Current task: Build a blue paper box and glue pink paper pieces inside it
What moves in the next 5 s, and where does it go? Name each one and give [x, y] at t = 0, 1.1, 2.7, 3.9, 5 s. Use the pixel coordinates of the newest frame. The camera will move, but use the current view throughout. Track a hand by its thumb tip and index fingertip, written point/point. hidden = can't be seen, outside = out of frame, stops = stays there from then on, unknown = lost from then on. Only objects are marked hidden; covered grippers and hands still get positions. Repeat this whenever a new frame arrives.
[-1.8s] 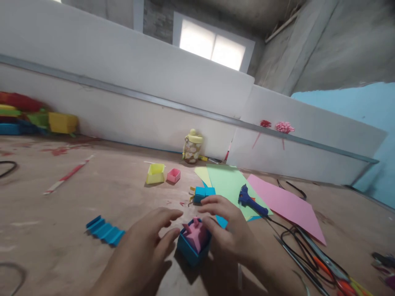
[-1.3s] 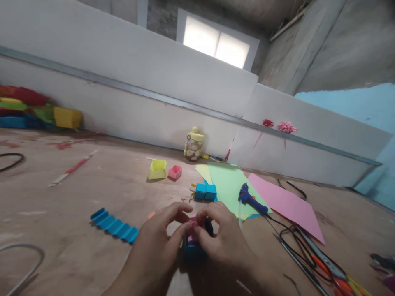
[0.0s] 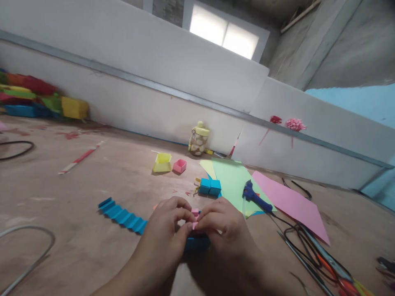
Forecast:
blue paper box with pink insert: [196, 232] [197, 229] [197, 229] [207, 209] [215, 213]
left hand: [191, 222]/[195, 230] [192, 222]/[196, 231] [188, 222]/[191, 207] [176, 226]/[186, 225] [181, 231]/[190, 230]

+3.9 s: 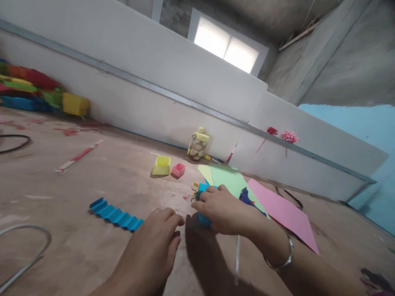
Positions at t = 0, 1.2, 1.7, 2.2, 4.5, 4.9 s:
blue paper box with pink insert: [204, 215] [212, 219] [193, 229] [194, 229] [188, 209] [190, 223]
left hand: [174, 231]/[183, 230] [178, 236]/[187, 235] [165, 239]/[177, 243] [179, 246]/[197, 215] [172, 191]/[177, 201] [183, 203]/[181, 201]
right hand: [210, 223]/[198, 214] [228, 221]/[210, 207] [205, 236]/[191, 230] [219, 242]/[210, 215] [198, 229]/[188, 187] [196, 242]/[185, 195]

